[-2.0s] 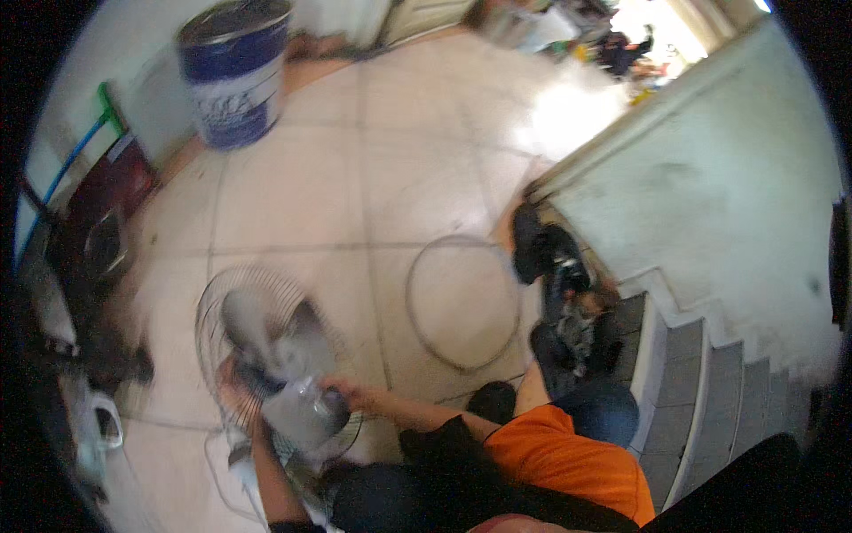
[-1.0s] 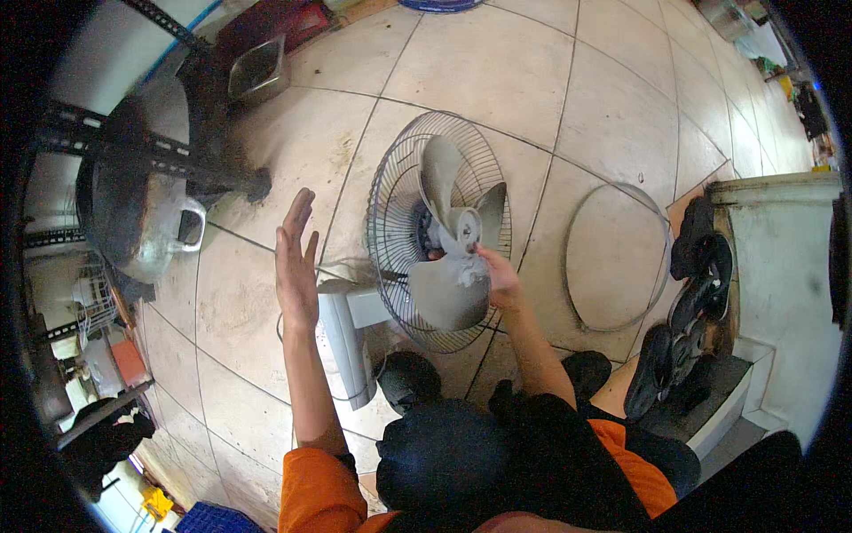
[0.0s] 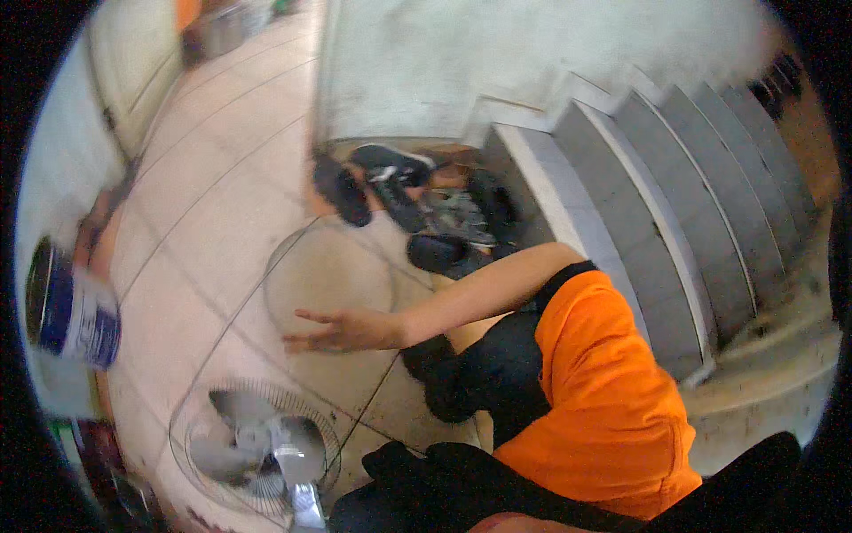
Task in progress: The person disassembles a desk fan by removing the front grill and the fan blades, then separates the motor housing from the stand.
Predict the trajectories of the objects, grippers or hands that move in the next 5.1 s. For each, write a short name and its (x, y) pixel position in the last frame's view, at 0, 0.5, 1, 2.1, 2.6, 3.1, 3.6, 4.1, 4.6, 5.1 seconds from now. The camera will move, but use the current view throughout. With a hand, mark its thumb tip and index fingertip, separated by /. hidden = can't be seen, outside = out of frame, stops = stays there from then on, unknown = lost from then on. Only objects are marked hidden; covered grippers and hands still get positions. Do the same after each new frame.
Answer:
grey three-blade fan propeller: (254, 441) (254, 441) (254, 441) (254, 441) (254, 441) (254, 441) (261, 376) (332, 392) (371, 385) (311, 387)
round wire fan grill: (256, 448) (256, 448) (256, 448) (256, 448) (256, 448) (256, 448) (269, 387) (324, 417) (362, 417) (317, 405)
grey fan motor with stand: (301, 500) (301, 500) (301, 500) (301, 500) (301, 500) (301, 500) (307, 461) (392, 429) (430, 424) (385, 406)
left hand: (199, 481)/(193, 460) (307, 312)/(295, 304) (303, 345)/(278, 351) (445, 471)/(413, 507) (458, 422)/(419, 455) (425, 461)/(405, 495) (440, 466)/(414, 493) (420, 486)/(390, 510) (453, 446)/(429, 469) (399, 377)/(374, 405)
right hand: (337, 338)/(304, 343) (485, 317)/(484, 293) (526, 268)/(518, 250) (348, 272)/(332, 269) (244, 463)/(236, 450) (193, 471)/(191, 460) (291, 442)/(272, 426) (329, 412)/(314, 418) (365, 408)/(353, 412) (315, 365)/(285, 363)

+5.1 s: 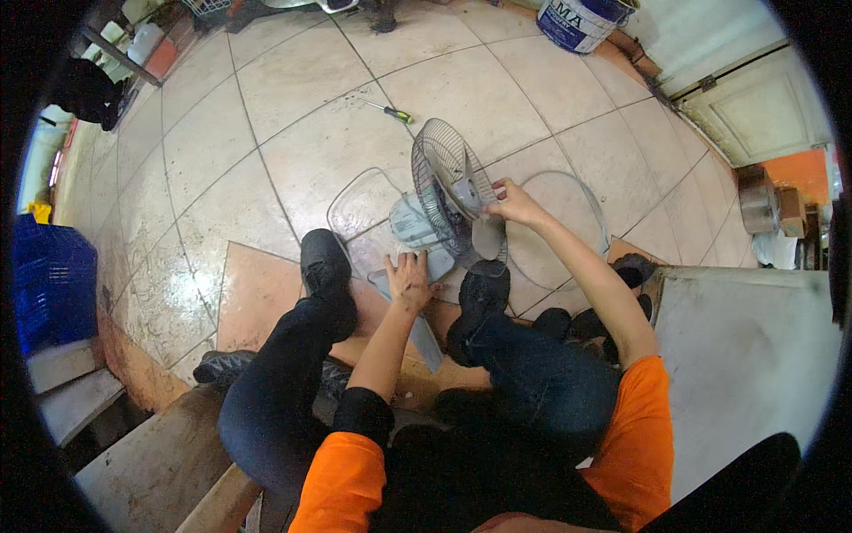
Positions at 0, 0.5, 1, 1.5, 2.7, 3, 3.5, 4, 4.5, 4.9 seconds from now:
grey three-blade fan propeller: (466, 197) (446, 210) (460, 206) (462, 206) (485, 200) (491, 204) (492, 197) (490, 209) (494, 206) (465, 208)
round wire fan grill: (446, 196) (426, 208) (443, 207) (440, 200) (453, 219) (459, 225) (460, 226) (457, 226) (460, 228) (440, 192)
grey fan motor with stand: (418, 260) (381, 262) (388, 258) (388, 249) (389, 206) (390, 207) (389, 208) (389, 207) (390, 207) (390, 243)
left hand: (436, 289)/(419, 252) (405, 244)/(395, 198) (429, 151)/(411, 135) (428, 147)/(438, 120) (438, 150)/(445, 122) (440, 150)/(446, 124) (440, 147)/(443, 123) (443, 148)/(444, 122) (442, 145)/(446, 123) (417, 154)/(440, 128)
right hand: (484, 210)/(491, 185) (448, 205)/(461, 210) (454, 213)/(462, 185) (461, 221)/(462, 186) (455, 211)/(471, 181) (459, 214)/(471, 181) (457, 207)/(471, 184) (461, 218)/(471, 186) (462, 213)/(474, 182) (452, 221)/(474, 182)

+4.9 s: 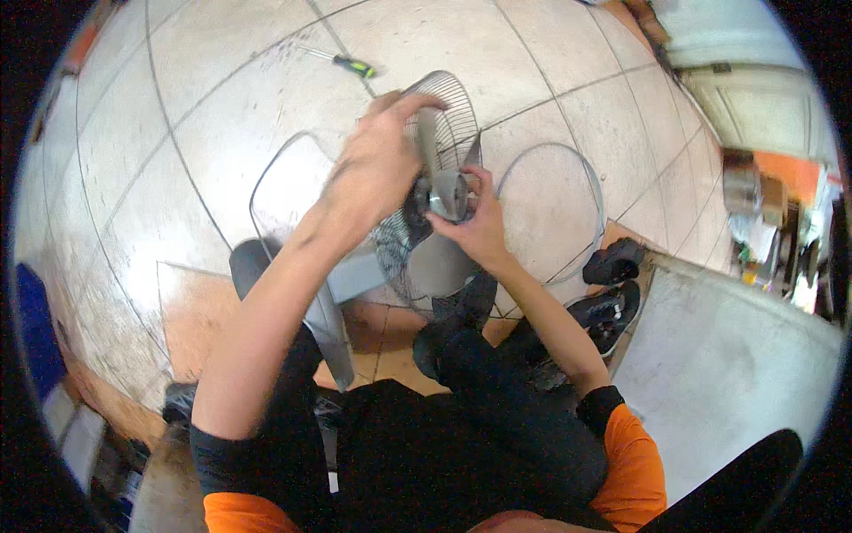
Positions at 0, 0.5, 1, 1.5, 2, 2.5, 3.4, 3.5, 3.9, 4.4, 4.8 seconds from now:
grey three-blade fan propeller: (449, 197) (518, 258) (438, 272) (441, 269) (443, 266) (440, 246) (467, 228) (456, 232) (467, 240) stops
round wire fan grill: (423, 193) (567, 259) (439, 262) (430, 255) (429, 256) (443, 270) (467, 240) (463, 243) (476, 241) (483, 239) (457, 237)
grey fan motor with stand: (355, 274) (457, 364) (415, 377) (406, 369) (405, 370) (399, 366) (399, 311) (395, 316) (404, 319) (408, 328) (358, 310)
left hand: (390, 143)/(428, 100) (344, 253)/(347, 117) (317, 284)/(310, 212) (317, 279)/(315, 210) (316, 274)/(316, 206) (324, 226)/(339, 184) (439, 244)/(446, 199) (443, 247)/(447, 199) (446, 239)/(456, 199) (454, 241)/(469, 200) (439, 248)/(430, 215)
right hand: (434, 220)/(465, 167) (496, 288)/(539, 219) (442, 301)/(440, 246) (439, 304)/(437, 244) (439, 299)/(442, 241) (421, 269)/(450, 217) (451, 243)/(485, 208) (446, 248)/(479, 212) (450, 259)/(481, 219) (459, 269)/(486, 224) (456, 275)/(471, 218)

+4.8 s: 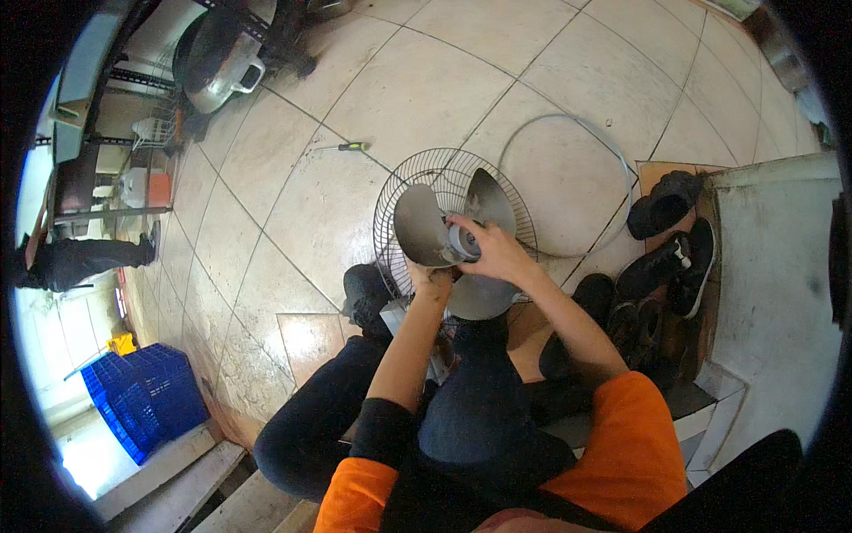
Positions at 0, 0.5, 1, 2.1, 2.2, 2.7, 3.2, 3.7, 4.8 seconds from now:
grey three-blade fan propeller: (462, 241) (472, 243) (474, 246) (449, 136) (411, 141) (278, 145) (382, 171) (572, 149) (576, 173)
round wire fan grill: (453, 237) (459, 238) (458, 238) (423, 263) (423, 263) (423, 263) (423, 263) (423, 263) (440, 224)
grey fan motor with stand: (405, 313) (403, 313) (404, 310) (419, 321) (419, 321) (419, 321) (419, 321) (419, 321) (439, 299)
left hand: (459, 251)/(445, 228) (462, 230)/(446, 204) (456, 236)/(441, 211) (352, 208)/(352, 179) (324, 204)/(327, 173) (225, 212)/(241, 195) (310, 279)/(303, 245) (332, 269)/(320, 237) (433, 266)/(404, 224)
right hand: (462, 267)/(457, 219) (479, 264)/(463, 228) (472, 273)/(459, 232) (454, 106)/(411, 158) (428, 100)/(384, 162) (292, 82)/(282, 136) (405, 122)/(433, 98) (562, 114)/(583, 108) (448, 234)/(446, 212)

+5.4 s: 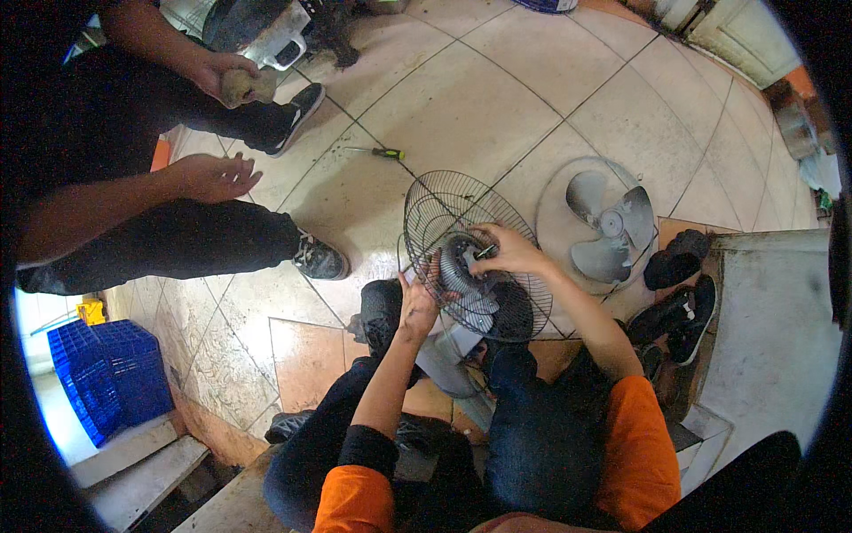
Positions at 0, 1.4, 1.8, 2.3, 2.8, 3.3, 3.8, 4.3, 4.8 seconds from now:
small grey plastic lock nut: (475, 256) (498, 250) (489, 253) stops

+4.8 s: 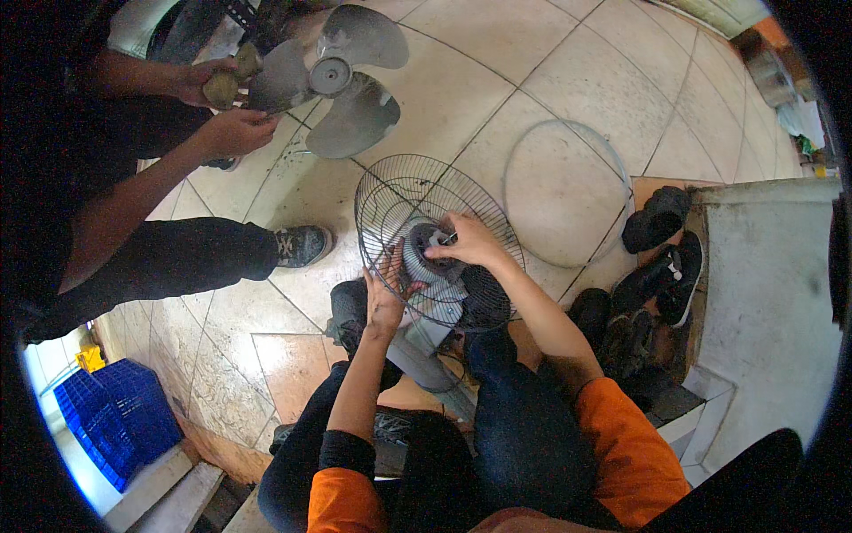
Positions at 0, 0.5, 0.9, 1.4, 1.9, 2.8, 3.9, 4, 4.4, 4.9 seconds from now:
round wire fan grill: (437, 241) (439, 240) (437, 241) (441, 239) (444, 241) (485, 139) stops
grey fan motor with stand: (429, 321) (431, 321) (429, 322) (429, 320) (427, 317) (433, 306) stops
small grey plastic lock nut: (439, 241) (441, 244) (441, 243) (447, 237) (543, 287) (525, 210) (517, 212) (506, 209) (524, 267) (521, 223)
left hand: (421, 287)/(398, 242) (429, 288)/(400, 241) (426, 290)/(399, 243) (422, 287)/(402, 240) (433, 295)/(401, 240) (425, 300)/(394, 244) (426, 301)/(392, 246) (428, 299)/(394, 244) (408, 295)/(384, 263) (360, 282)/(329, 261)
right hand: (443, 254)/(445, 222) (443, 268)/(434, 239) (439, 253)/(438, 225) (442, 245)/(447, 225) (527, 271)/(533, 277) (526, 192)/(528, 192) (526, 214)/(513, 207) (511, 208)/(507, 201) (518, 273)/(524, 264) (524, 232)/(524, 224)

